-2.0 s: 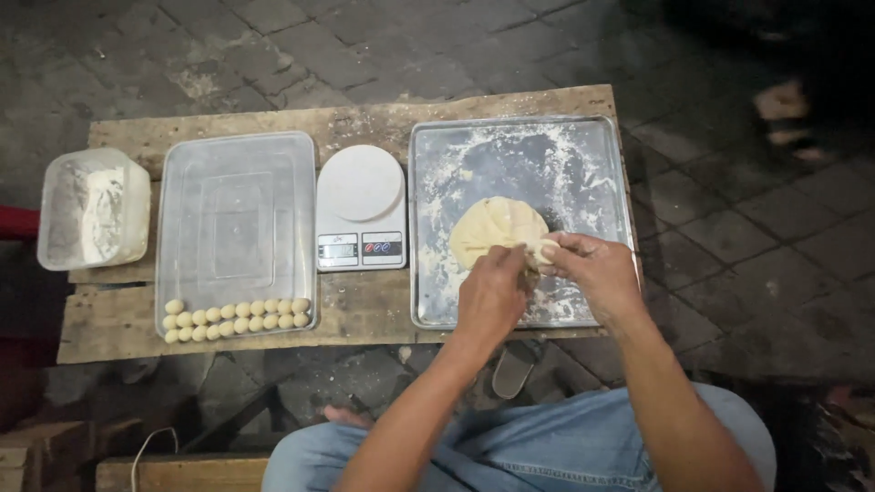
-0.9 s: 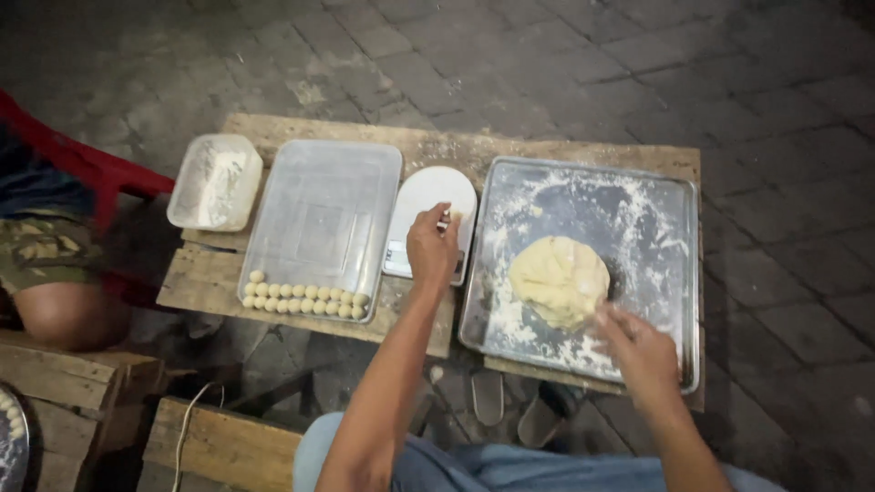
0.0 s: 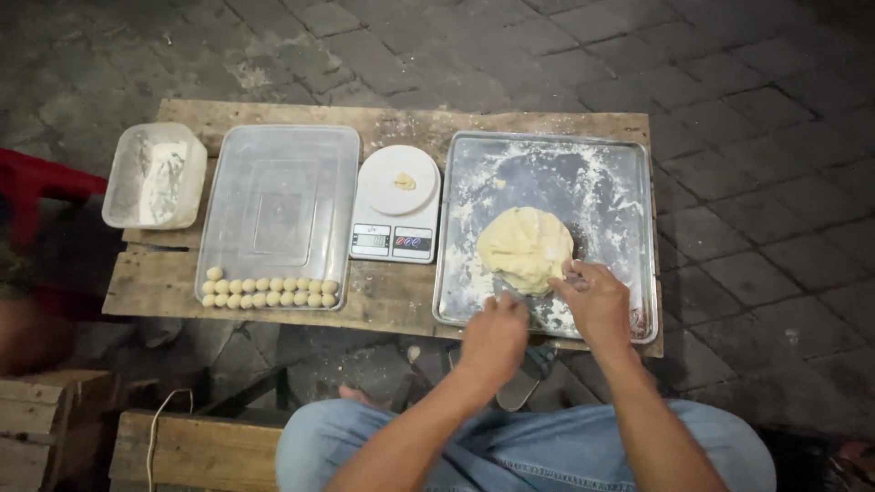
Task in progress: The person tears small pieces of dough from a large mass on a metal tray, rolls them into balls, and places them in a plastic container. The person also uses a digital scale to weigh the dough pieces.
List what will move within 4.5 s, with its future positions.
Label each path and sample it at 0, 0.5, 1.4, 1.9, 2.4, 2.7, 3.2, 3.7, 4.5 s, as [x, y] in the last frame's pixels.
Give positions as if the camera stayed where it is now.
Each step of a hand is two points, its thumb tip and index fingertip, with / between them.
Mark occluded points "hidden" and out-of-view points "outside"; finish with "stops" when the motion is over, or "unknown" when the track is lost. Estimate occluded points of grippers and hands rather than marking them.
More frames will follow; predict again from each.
small dough piece: [405, 182] [405, 182] [405, 182] [405, 182] [468, 209] [512, 260] [514, 248] [526, 256] [516, 244]
left hand: [520, 331]/[516, 314] [524, 333]/[525, 331] [493, 246]/[489, 240] [404, 185]/[394, 172] [466, 217]/[457, 202] [516, 269]/[514, 257] [513, 251]/[511, 242] [518, 247]/[512, 245] [509, 240]/[514, 236]
right hand: [552, 279]/[570, 266] [561, 280]/[569, 269] [563, 268]/[558, 255] [556, 269]/[554, 257] [528, 267]/[534, 238] [526, 266]/[520, 257] [519, 272]/[526, 243] [529, 268]/[531, 249] [522, 261]/[521, 249]

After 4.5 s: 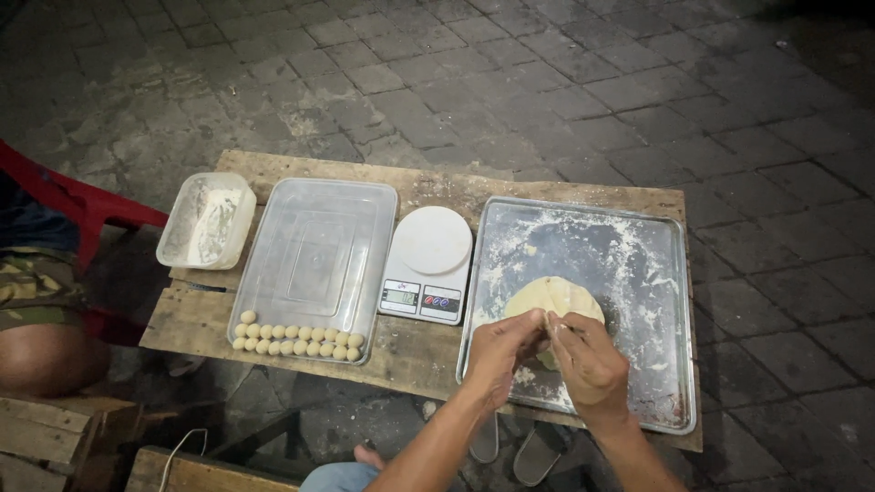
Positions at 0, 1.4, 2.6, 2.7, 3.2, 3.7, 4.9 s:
left hand: [542, 317]/[547, 311] [549, 320]/[550, 345] [539, 309]/[554, 302] [539, 312]/[556, 306] [540, 366]/[551, 331] [552, 346]/[580, 352] [515, 318]/[563, 306]
right hand: [554, 337]/[554, 326] [552, 334]/[557, 339] [540, 341]/[544, 342] [536, 340]/[544, 335] [546, 376]/[547, 318] [555, 361]/[562, 304] [520, 390]/[520, 328]

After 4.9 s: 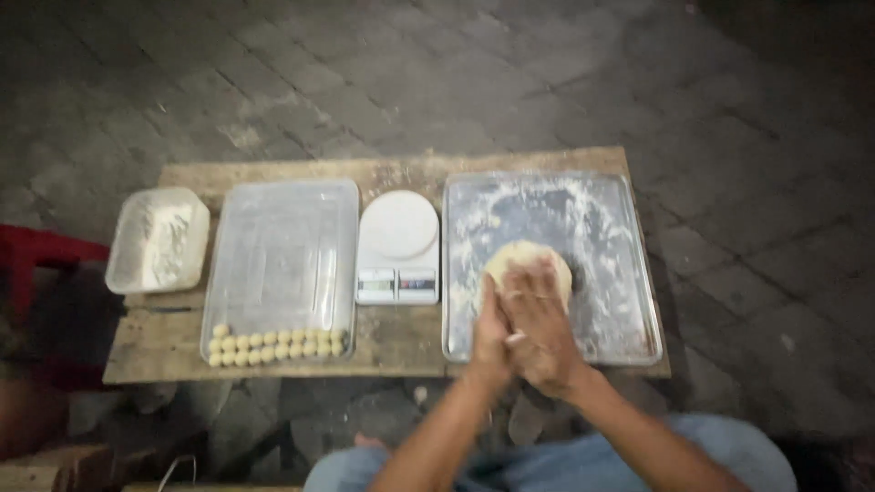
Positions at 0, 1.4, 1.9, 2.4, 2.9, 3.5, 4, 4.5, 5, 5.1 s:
small dough piece: hidden hidden hidden hidden [394, 297] hidden hidden hidden [234, 322] [234, 322]
left hand: [493, 278]/[536, 262] [488, 288]/[508, 257] [509, 318]/[507, 272] [506, 302]/[524, 295] [414, 300]/[404, 287] [235, 314]/[229, 304] [219, 319]/[218, 312] [237, 319]/[231, 316] [374, 303]/[364, 275] [451, 330]/[447, 305]
right hand: [507, 338]/[499, 284] [480, 306]/[475, 252] [462, 323]/[455, 266] [494, 356]/[488, 292] [605, 327]/[612, 294] [582, 302]/[580, 289] [578, 304]/[575, 293] [577, 305]/[574, 293] [575, 312]/[586, 296] [558, 321]/[578, 300]

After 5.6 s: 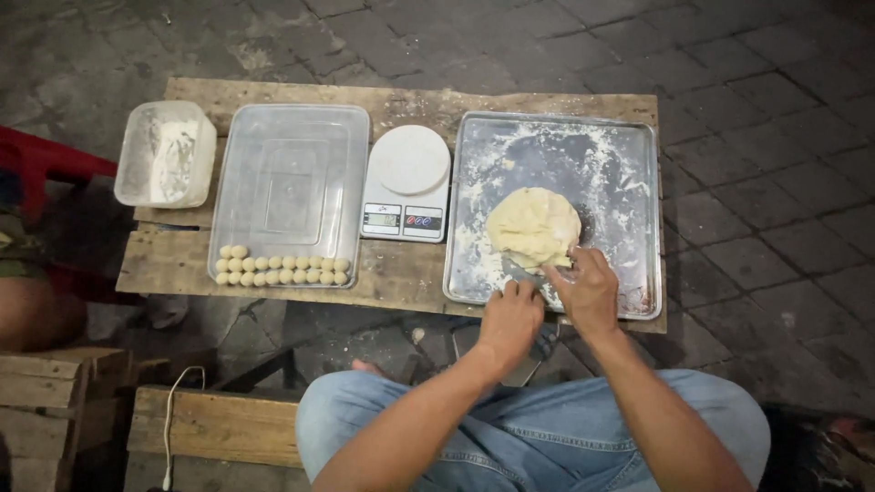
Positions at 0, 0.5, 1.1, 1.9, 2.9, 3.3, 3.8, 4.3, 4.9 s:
small dough piece: hidden hidden [573, 267] [570, 272] [549, 269] [543, 260] [436, 180] [410, 160] [410, 160]
left hand: [530, 312]/[533, 301] [524, 309]/[531, 299] [520, 311]/[528, 302] [521, 312]/[528, 304] [551, 276]/[542, 257] [551, 264]/[542, 253] [439, 184]/[431, 176] [401, 176]/[385, 156] [511, 308]/[510, 301]
right hand: [544, 270]/[569, 254] [558, 267]/[564, 252] [561, 275]/[572, 255] [558, 276]/[565, 263] [551, 284]/[559, 261] [548, 277]/[561, 247] [562, 256]/[569, 246] [573, 252]/[577, 245] [561, 276]/[573, 266]

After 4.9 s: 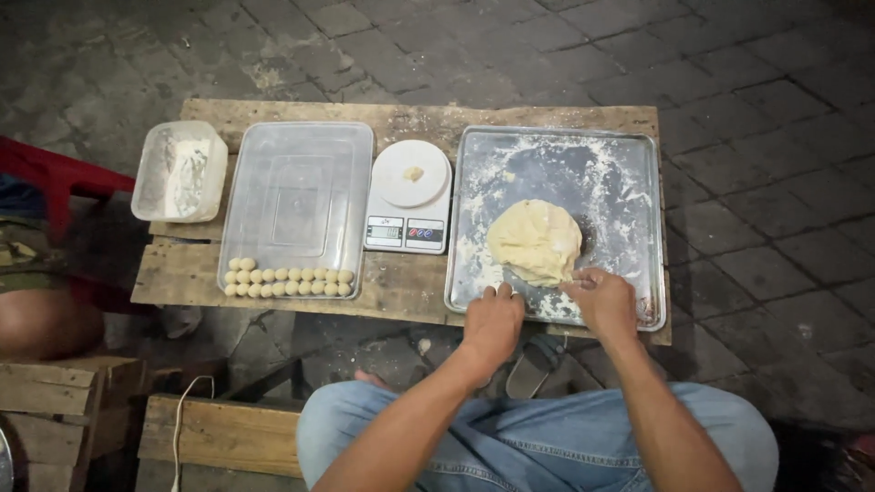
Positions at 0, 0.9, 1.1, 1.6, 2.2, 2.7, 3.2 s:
small dough piece: [413, 174] [413, 174] [413, 174] [412, 172] [506, 240] [530, 260] [527, 257]
left hand: [512, 319]/[511, 312] [541, 295]/[532, 276] [527, 283]/[527, 272] [413, 178]/[403, 166] [505, 246]/[503, 242] [523, 258]/[523, 258] [514, 239]/[509, 270]
right hand: [563, 287]/[576, 277] [550, 278]/[550, 277] [552, 276]/[551, 262] [561, 267]/[559, 257] [538, 272]/[545, 243] [538, 264]/[539, 256] [527, 263]/[524, 244]

